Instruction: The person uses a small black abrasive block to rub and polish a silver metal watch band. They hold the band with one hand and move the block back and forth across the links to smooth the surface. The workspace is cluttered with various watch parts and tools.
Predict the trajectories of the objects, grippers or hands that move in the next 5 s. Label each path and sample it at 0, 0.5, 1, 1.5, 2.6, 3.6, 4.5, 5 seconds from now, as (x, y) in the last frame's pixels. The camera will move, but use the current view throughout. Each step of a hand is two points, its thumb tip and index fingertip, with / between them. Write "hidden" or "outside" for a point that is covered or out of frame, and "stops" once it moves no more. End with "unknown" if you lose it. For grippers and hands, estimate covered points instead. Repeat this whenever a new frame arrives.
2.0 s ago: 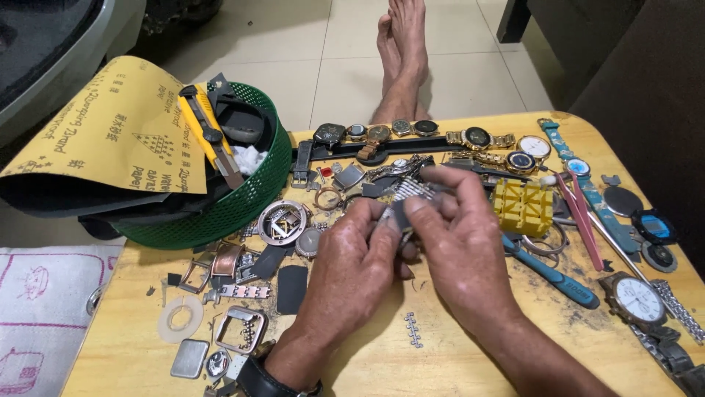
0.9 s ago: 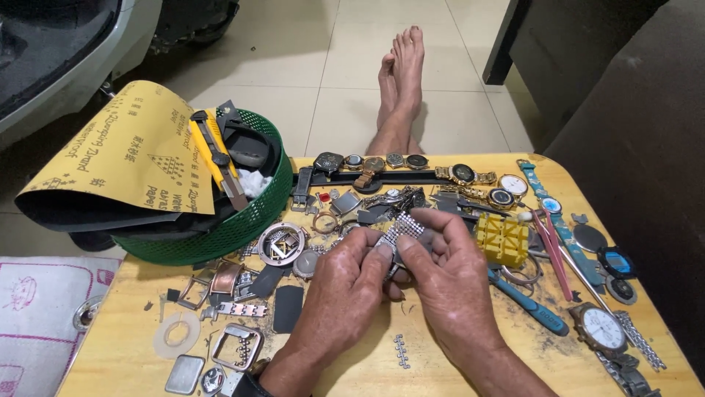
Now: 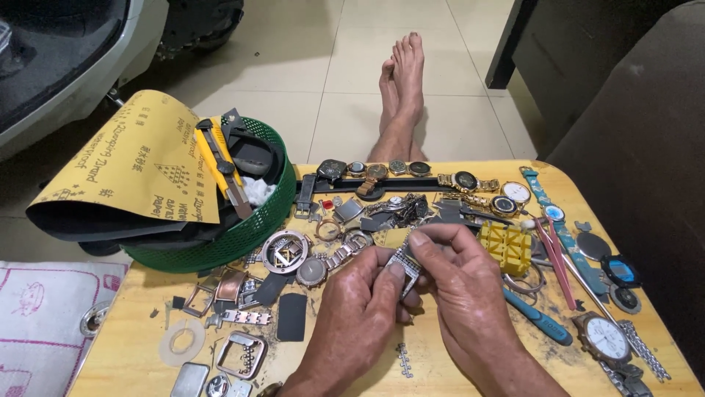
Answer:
left hand: (398, 271)/(413, 275) (407, 290)/(417, 287) (409, 293)/(416, 295) (406, 284)/(415, 280) (407, 286)/(417, 282) (407, 281)/(414, 289) (401, 279)/(416, 280) (407, 279)/(417, 288)
right hand: (417, 244)/(412, 234) (410, 250)/(416, 227) (404, 250)/(417, 226) (405, 259)/(406, 225) (403, 250)/(414, 223) (411, 253)/(415, 236) (408, 258)/(423, 226) (407, 258)/(421, 227)

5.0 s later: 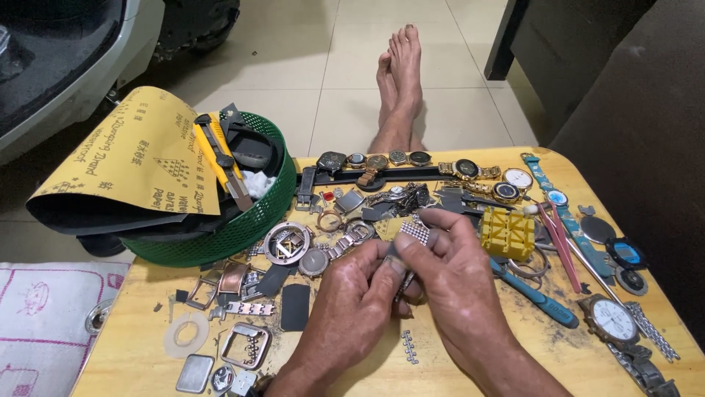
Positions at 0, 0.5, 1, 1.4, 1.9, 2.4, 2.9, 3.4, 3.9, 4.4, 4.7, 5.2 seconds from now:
small black and yellow sandpaper piece: (392, 233) (390, 232) (396, 231) (395, 232) (394, 232) (407, 228) (391, 232) (399, 232) (389, 230) (400, 233) (394, 233) (391, 232)
left hand: (405, 265)/(415, 274) (403, 270)/(407, 284) (401, 271)/(414, 274) (393, 259)/(402, 267) (397, 266)/(410, 269) (397, 266)/(413, 266) (397, 263)/(407, 275) (396, 263)/(408, 267) (396, 268)/(408, 269) (396, 263)/(412, 264) (402, 271)/(413, 278) (402, 270)/(409, 283)
right hand: (405, 244)/(418, 213) (403, 242)/(413, 216) (411, 233)/(421, 216) (404, 238)/(416, 215) (406, 237)/(416, 214) (423, 222)/(425, 214) (401, 239)/(410, 213) (413, 232)/(414, 208) (409, 241)/(407, 216) (417, 233)/(410, 219) (409, 237)/(408, 220) (407, 239)/(413, 218)

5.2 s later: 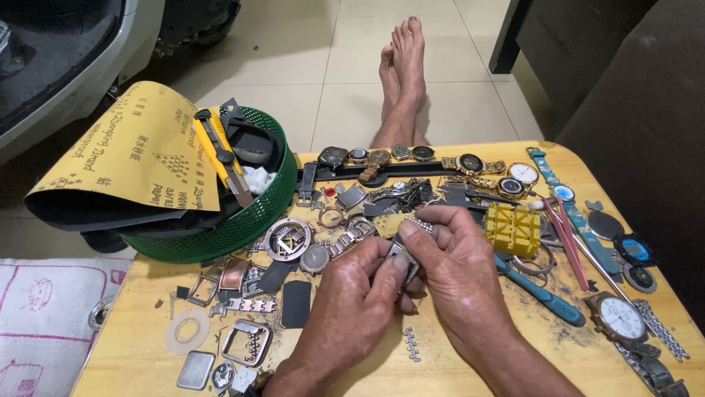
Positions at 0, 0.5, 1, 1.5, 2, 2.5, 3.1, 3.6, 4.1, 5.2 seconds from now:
silver watch with metal link band: (403, 258) (406, 256) (394, 246) (397, 247) (399, 251) (397, 260) (390, 247) (393, 248) (392, 259) (397, 248)
small black and yellow sandpaper piece: (393, 227) (394, 229) (400, 243) (399, 227) (408, 223) (391, 227) (397, 224) (395, 223) (391, 226) (403, 219)
left hand: (404, 266)/(412, 279) (403, 265)/(411, 275) (386, 250)/(395, 259) (395, 251)/(401, 259) (385, 257)/(402, 264) (402, 266)/(409, 269) (390, 255)/(396, 262) (393, 259)/(401, 264) (397, 260)/(408, 260) (393, 256)/(407, 257)
right hand: (409, 234)/(415, 213) (409, 236)/(419, 208) (405, 238)/(422, 202) (409, 228)/(421, 209) (421, 218)/(423, 209) (405, 226)/(413, 207) (407, 229)/(422, 202) (407, 224)/(412, 204) (399, 233)/(402, 206) (413, 216)/(411, 206)

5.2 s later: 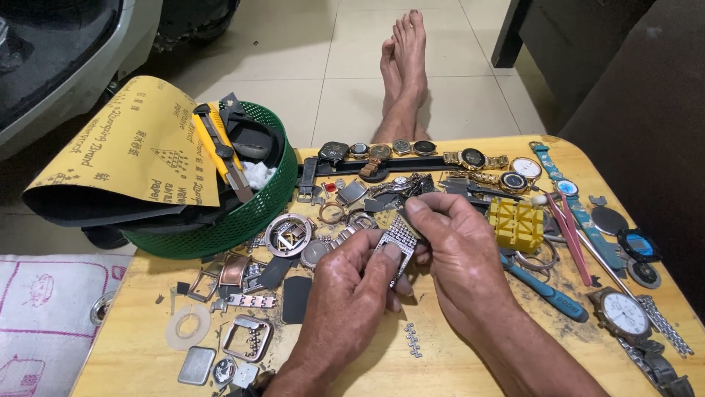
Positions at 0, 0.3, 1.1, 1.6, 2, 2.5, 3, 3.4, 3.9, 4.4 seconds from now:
silver watch with metal link band: (398, 244) (398, 244) (398, 253) (391, 248) (400, 247) (396, 250) (407, 259) (398, 257) (405, 260) (383, 234)
small black and yellow sandpaper piece: (404, 215) (405, 214) (395, 221) (391, 223) (404, 217) (393, 222) (391, 221) (389, 221) (391, 221) (407, 231)
left hand: (395, 252)/(408, 253) (393, 251)/(409, 252) (397, 259)/(413, 259) (392, 251)/(401, 266) (398, 257)/(412, 263) (396, 257)/(407, 268) (404, 265)/(419, 275) (398, 262)/(412, 262) (403, 265)/(418, 276) (384, 246)/(399, 244)
right hand: (414, 211)/(412, 202) (412, 212)/(411, 203) (408, 220)/(410, 205) (403, 226)/(409, 202) (415, 215)/(415, 204) (405, 224)/(400, 208) (407, 219)/(405, 207) (402, 225)/(402, 205) (408, 221)/(407, 203) (409, 228)/(408, 202)

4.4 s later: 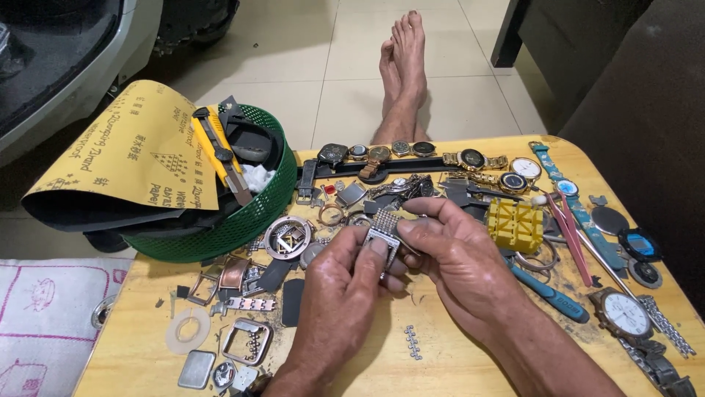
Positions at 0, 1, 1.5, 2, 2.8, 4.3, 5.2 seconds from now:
silver watch with metal link band: (381, 236) (387, 254) (394, 256) (387, 263) (390, 258) (386, 238) (396, 257)
small black and yellow sandpaper piece: (405, 233) (392, 226) (390, 223) (404, 230) (392, 224) (396, 250) (396, 227)
left hand: (383, 248)/(397, 246) (385, 256)/(400, 257) (389, 253)/(399, 272) (388, 261)/(397, 270) (393, 261)/(400, 272) (376, 241)/(390, 255) (390, 250)/(402, 262)
right hand: (407, 230)/(406, 204) (396, 235)/(398, 209) (400, 230)/(403, 209) (395, 240)/(393, 217) (400, 233)/(408, 212) (397, 236)/(407, 201) (411, 223)/(416, 204)

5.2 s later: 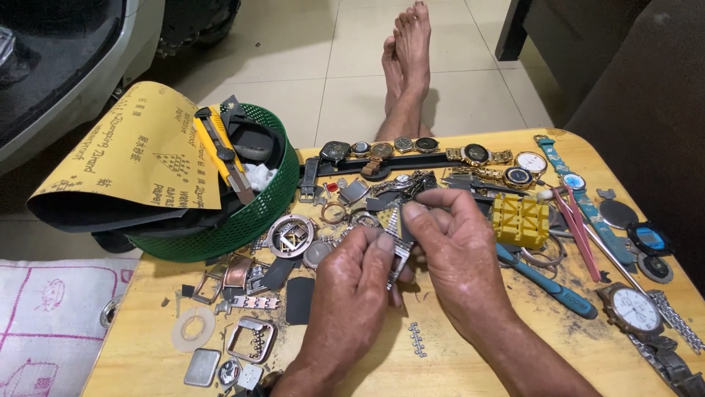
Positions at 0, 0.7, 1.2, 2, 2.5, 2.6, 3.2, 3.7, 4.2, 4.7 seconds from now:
left hand: (391, 244)/(403, 256) (378, 242)/(392, 255) (387, 245)/(395, 265) (404, 270)/(414, 263) (406, 266)/(413, 261) (406, 261)/(411, 259) (406, 265)/(411, 256) (407, 265)/(414, 264) (409, 268)/(415, 266) (404, 256)/(411, 254)
right hand: (412, 217)/(417, 197) (402, 227)/(411, 198) (406, 219)/(410, 204) (399, 232)/(406, 207) (402, 230)/(408, 202) (401, 227)/(409, 205) (399, 230)/(413, 201) (403, 225)/(413, 201) (414, 217)/(420, 202) (402, 232)/(416, 198)

